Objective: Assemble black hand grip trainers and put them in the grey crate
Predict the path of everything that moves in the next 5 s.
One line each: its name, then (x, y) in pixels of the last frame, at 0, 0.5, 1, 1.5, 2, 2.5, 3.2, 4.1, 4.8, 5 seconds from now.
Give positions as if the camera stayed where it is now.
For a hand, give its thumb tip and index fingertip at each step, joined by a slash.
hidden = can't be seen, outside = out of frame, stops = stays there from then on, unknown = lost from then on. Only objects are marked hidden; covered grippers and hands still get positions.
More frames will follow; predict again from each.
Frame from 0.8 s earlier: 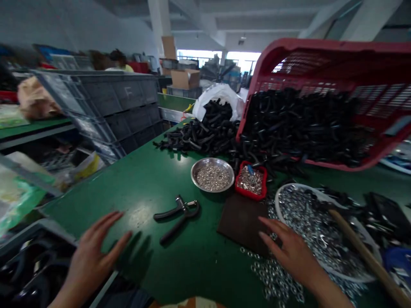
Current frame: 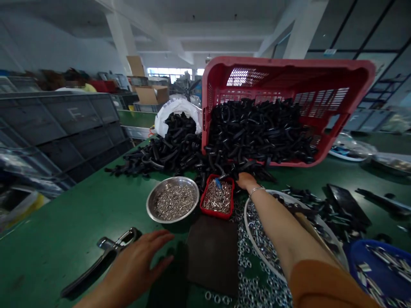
black grip handle with adjuster slot: hidden (236, 219) (248, 241) (281, 258) (260, 243) (248, 241) (236, 238) (222, 255) (217, 258) (215, 239)
silver metal spring: hidden hidden hidden (377, 289) (282, 258) (267, 251) (251, 237) (238, 235) (232, 236) (223, 221)
left hand: (167, 256)/(173, 237) (246, 226)/(245, 225) (250, 249)/(249, 247) (272, 252)/(276, 252) (282, 261)/(272, 259) (264, 260)/(259, 256) (248, 252)/(243, 250) (238, 251)/(237, 251) (220, 263)/(232, 261) (218, 223)/(223, 237)
right hand: (235, 179)/(236, 176) (265, 251)/(262, 237) (374, 261)/(371, 259) (380, 281)/(365, 267) (291, 263)/(282, 254) (271, 252)/(266, 248) (251, 235)/(253, 226) (237, 243)/(238, 227) (234, 236)/(234, 228) (250, 239)/(248, 232)

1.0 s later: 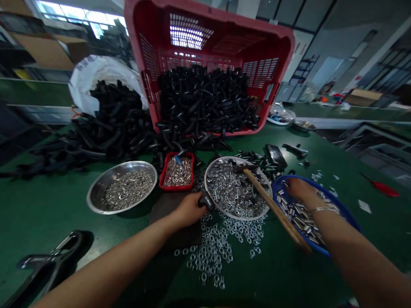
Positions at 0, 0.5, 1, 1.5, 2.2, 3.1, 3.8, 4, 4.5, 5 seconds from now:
black grip handle with adjuster slot: (205, 202) (231, 205) (212, 199) (202, 201) (191, 202) (181, 220) (173, 224) (173, 210) (178, 213) (179, 212)
silver metal spring: hidden (279, 202) (227, 205) (217, 204) (204, 198) (190, 199) (188, 202) (179, 192) stops
small silver nut: hidden hidden hidden hidden hidden hidden hidden hidden (203, 207) (185, 200)
left hand: (207, 207)/(207, 206) (225, 204)/(228, 203) (227, 206)/(221, 208) (213, 210)/(211, 209) (201, 209)/(198, 209) (194, 212)/(195, 212) (176, 226)/(188, 221) (175, 195)/(180, 205) (181, 197)/(186, 204) (180, 196)/(186, 202)
right hand: (284, 188)/(283, 188) (280, 197)/(275, 192) (232, 206)/(228, 202) (219, 203)/(218, 202) (203, 196)/(207, 189) (190, 205)/(190, 193) (190, 201)/(191, 195) (206, 199)/(204, 195) (203, 206)/(203, 205) (190, 205)/(187, 195)

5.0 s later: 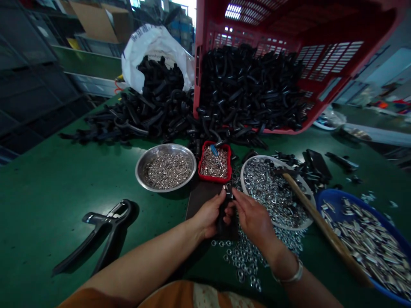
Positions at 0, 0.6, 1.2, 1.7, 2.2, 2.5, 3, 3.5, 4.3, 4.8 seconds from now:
black grip handle with adjuster slot: (223, 206) (222, 211) (219, 212) (218, 211) (220, 213) (221, 205) (224, 196) (221, 193) (224, 204) (217, 204)
silver metal spring: (227, 188) hidden hidden hidden (233, 191) (231, 189) (230, 183) (230, 185) (229, 189) (230, 205)
black adjustment knob screw: hidden hidden hidden (275, 184) (235, 208) (227, 224) (238, 202) (234, 197) (233, 212) (225, 211)
wooden-handled hammer: (319, 220) (312, 206) (314, 202) (324, 207) stops
left hand: (226, 190)/(230, 197) (231, 192)/(231, 199) (232, 195)/(232, 201) (231, 194)/(232, 201) (226, 199)/(232, 205) (218, 211)/(222, 212) (232, 202)/(230, 201) (232, 193)/(228, 193) (238, 223)/(230, 210) (217, 217)/(217, 190)
right hand: (237, 202)/(232, 190) (300, 210)/(291, 207) (294, 208)/(284, 200) (271, 189)/(268, 179) (239, 214)/(233, 202) (232, 232)/(229, 219) (237, 208)/(237, 205) (240, 192)/(235, 211) (240, 198)/(235, 207) (231, 206)/(231, 200)

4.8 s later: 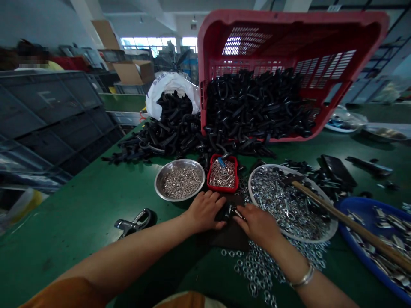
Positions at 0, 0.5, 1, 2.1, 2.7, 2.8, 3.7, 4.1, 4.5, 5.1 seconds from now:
black grip handle with adjuster slot: (225, 212) (225, 212) (225, 212) (229, 208) (227, 209) (228, 209) (233, 204) (230, 207) stops
wooden-handled hammer: (339, 216) (332, 209) (335, 210) (300, 230) (264, 226) (268, 224) (304, 219) stops
curved black grip handle: hidden hidden hidden hidden hidden hidden hidden hidden (161, 162) (152, 171)
left hand: (225, 225)/(225, 199) (226, 180)/(227, 177) (232, 188)/(232, 190) (236, 217)/(229, 198) (230, 224)/(224, 200) (231, 224)/(224, 201) (241, 221)/(229, 197) (175, 163)/(179, 157) (164, 163)/(169, 161) (145, 177)/(150, 175)
right hand: (239, 214)/(239, 209) (331, 210)/(337, 214) (329, 221)/(326, 220) (302, 254)/(305, 236) (290, 251)/(277, 228) (288, 249)/(278, 225) (232, 190)/(230, 188) (232, 193)/(234, 194) stops

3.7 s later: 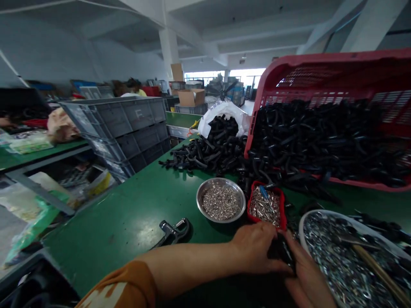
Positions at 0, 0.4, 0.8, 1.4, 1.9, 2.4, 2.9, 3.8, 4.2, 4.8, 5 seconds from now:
black grip handle with adjuster slot: (282, 251) (276, 251) (279, 254) (276, 254) (280, 252) (287, 265) (279, 269) (273, 271) (271, 271) (267, 272) (266, 267)
silver metal spring: hidden hidden hidden hidden (290, 235) (293, 250) (286, 256) (283, 251) (281, 249) (279, 257) (279, 258)
black adjustment knob screw: hidden hidden hidden hidden hidden hidden hidden hidden (282, 283) (272, 280) (272, 282)
curved black grip handle: hidden hidden (201, 176) (193, 183) (224, 198) (272, 236) (274, 245) (276, 248) (269, 242) (267, 242) (260, 240)
left hand: (298, 280)/(278, 239) (216, 181)/(220, 176) (206, 179)/(209, 178) (188, 188)/(192, 187) (217, 185)/(224, 194) (272, 222)/(275, 229) (275, 231)/(274, 246) (290, 250)/(278, 249) (288, 297)/(265, 227) (275, 260)/(268, 225) (263, 215)/(258, 212)
right hand: (284, 232)/(278, 227) (282, 236)/(281, 236) (283, 240)/(283, 239) (282, 240)/(279, 239) (275, 232)/(277, 233) (281, 247)/(284, 250) (277, 252)/(277, 252) (270, 250)/(262, 253) (278, 239)/(269, 244) (271, 213)/(270, 214) (274, 213)/(272, 213)

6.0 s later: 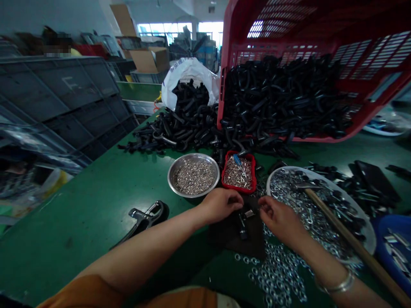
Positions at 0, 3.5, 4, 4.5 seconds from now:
wooden-handled hammer: (345, 233) hidden hidden (306, 253)

